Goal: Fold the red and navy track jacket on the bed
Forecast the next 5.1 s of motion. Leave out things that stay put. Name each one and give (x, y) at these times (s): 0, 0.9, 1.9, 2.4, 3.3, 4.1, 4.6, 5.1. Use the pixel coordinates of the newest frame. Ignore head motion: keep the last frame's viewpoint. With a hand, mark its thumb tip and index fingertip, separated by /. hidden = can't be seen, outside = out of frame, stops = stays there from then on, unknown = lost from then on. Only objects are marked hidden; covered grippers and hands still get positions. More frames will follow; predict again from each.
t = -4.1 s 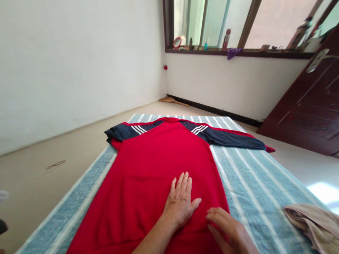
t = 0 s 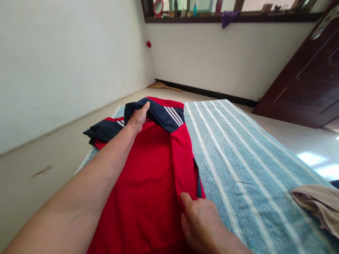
red and navy track jacket: (155, 166) (151, 168) (145, 166) (146, 168) (147, 171) (147, 165) (147, 166) (145, 174)
left hand: (148, 103)/(148, 107) (148, 105)/(147, 107) (138, 121)/(137, 118) unknown
right hand: (188, 219)/(182, 201) (176, 220)/(172, 195) (172, 215)/(167, 201) unknown

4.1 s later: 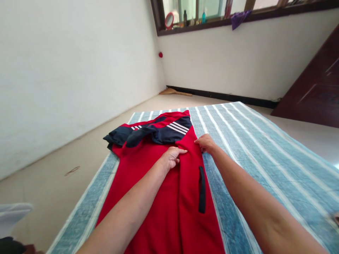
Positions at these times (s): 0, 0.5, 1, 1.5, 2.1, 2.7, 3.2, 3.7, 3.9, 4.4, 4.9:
red and navy track jacket: (158, 169) (157, 170) (156, 177) (158, 183) stops
left hand: (186, 148)/(186, 151) (188, 156)/(183, 158) (185, 162)/(182, 155) (215, 225)/(204, 194) (216, 225)/(202, 192) (216, 225)/(203, 192) (217, 227)/(202, 192) outside/(202, 205) outside/(201, 206) outside/(201, 207) outside/(202, 207)
right hand: (194, 143)/(196, 145) (195, 145)/(198, 149) (200, 150)/(202, 152) (193, 164)/(190, 157) (215, 201)/(212, 196) (213, 195)/(209, 200) outside outside outside (214, 238)/(217, 251) (259, 249)/outside

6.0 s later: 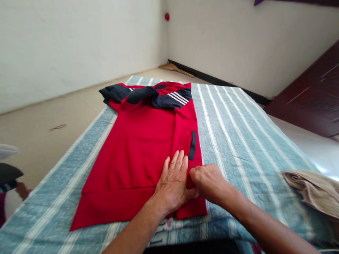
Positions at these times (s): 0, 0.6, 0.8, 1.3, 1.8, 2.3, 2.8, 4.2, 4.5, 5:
left hand: (197, 189)/(187, 159) (199, 189)/(188, 157) (200, 189)/(188, 157) (199, 189)/(187, 159) (201, 190)/(188, 157) (201, 189)/(188, 157) (190, 173)/(187, 157) (191, 170)/(189, 157) stops
right hand: (196, 179)/(196, 181) (249, 238)/(252, 250) (220, 196)/(220, 206) (196, 179)/(197, 180) (234, 201)/(236, 212) (243, 245)/outside (190, 217)/(185, 197) (200, 222)/(194, 202) outside/(220, 252) outside

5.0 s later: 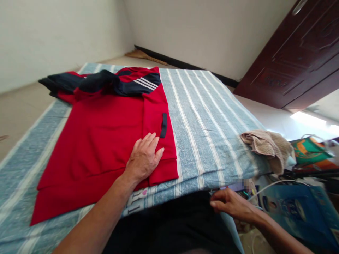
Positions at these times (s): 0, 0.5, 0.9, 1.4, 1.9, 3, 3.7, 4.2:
red and navy track jacket: (112, 127) (112, 127) (112, 127) (112, 127) (112, 127) (112, 127) (118, 118) (119, 123)
left hand: (162, 148)/(161, 138) (162, 149)/(160, 139) (161, 150)/(160, 139) (158, 151)/(158, 140) (157, 152)/(158, 141) (159, 111)/(158, 106) stops
right hand: (214, 205)/(217, 213) (204, 209)/(208, 216) (220, 202)/(225, 207) unknown

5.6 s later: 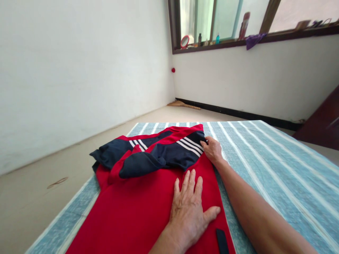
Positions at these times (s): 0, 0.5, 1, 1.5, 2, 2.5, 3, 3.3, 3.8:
red and navy track jacket: (156, 198) (156, 199) (157, 199) (154, 193) (154, 193) (157, 191) (158, 189) stops
left hand: (218, 207)/(202, 178) (210, 196)/(200, 176) unknown
right hand: (201, 141)/(202, 140) (202, 142)/(204, 138) (203, 143)/(204, 138) (198, 162)/(192, 164) (190, 165)/(193, 167) (187, 167)/(191, 166) (183, 169)/(189, 158) (182, 169)/(188, 154) (181, 169)/(187, 154)

